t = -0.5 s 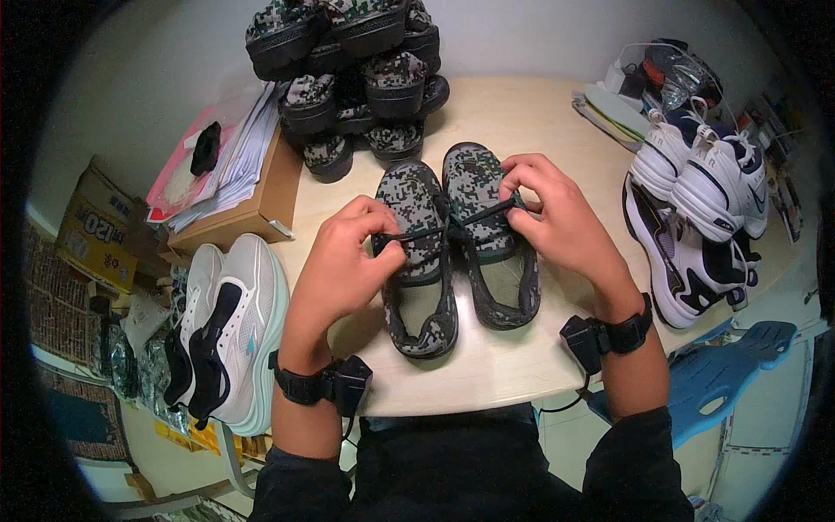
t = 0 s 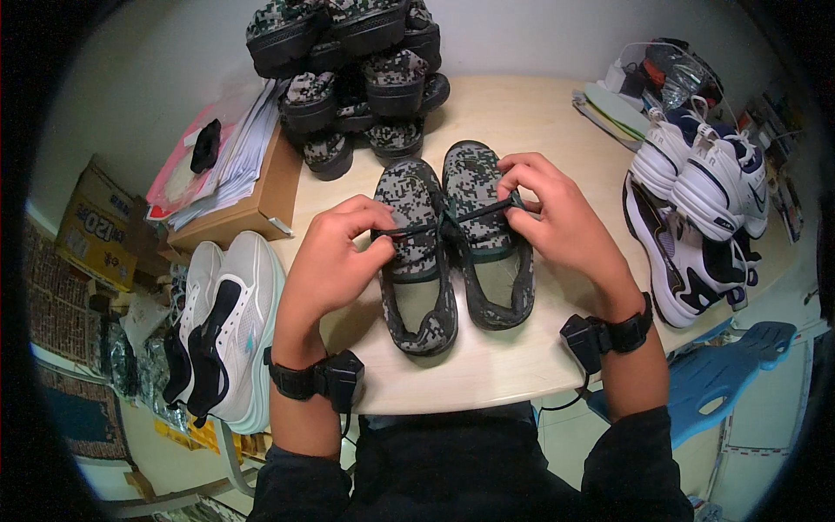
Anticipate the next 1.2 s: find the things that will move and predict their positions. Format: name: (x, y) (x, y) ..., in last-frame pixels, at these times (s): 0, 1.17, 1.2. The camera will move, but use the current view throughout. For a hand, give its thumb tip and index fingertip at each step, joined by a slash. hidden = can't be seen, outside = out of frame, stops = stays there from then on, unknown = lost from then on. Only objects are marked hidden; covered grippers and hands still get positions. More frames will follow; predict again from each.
pair of camouflage shoes tied together: (454, 245) (427, 256) (426, 257)
left hand: (385, 244)/(390, 235) (366, 303)/(338, 243) (363, 306)/(337, 243)
right hand: (517, 211)/(511, 196) (515, 249)/(503, 197) (516, 250)/(503, 197)

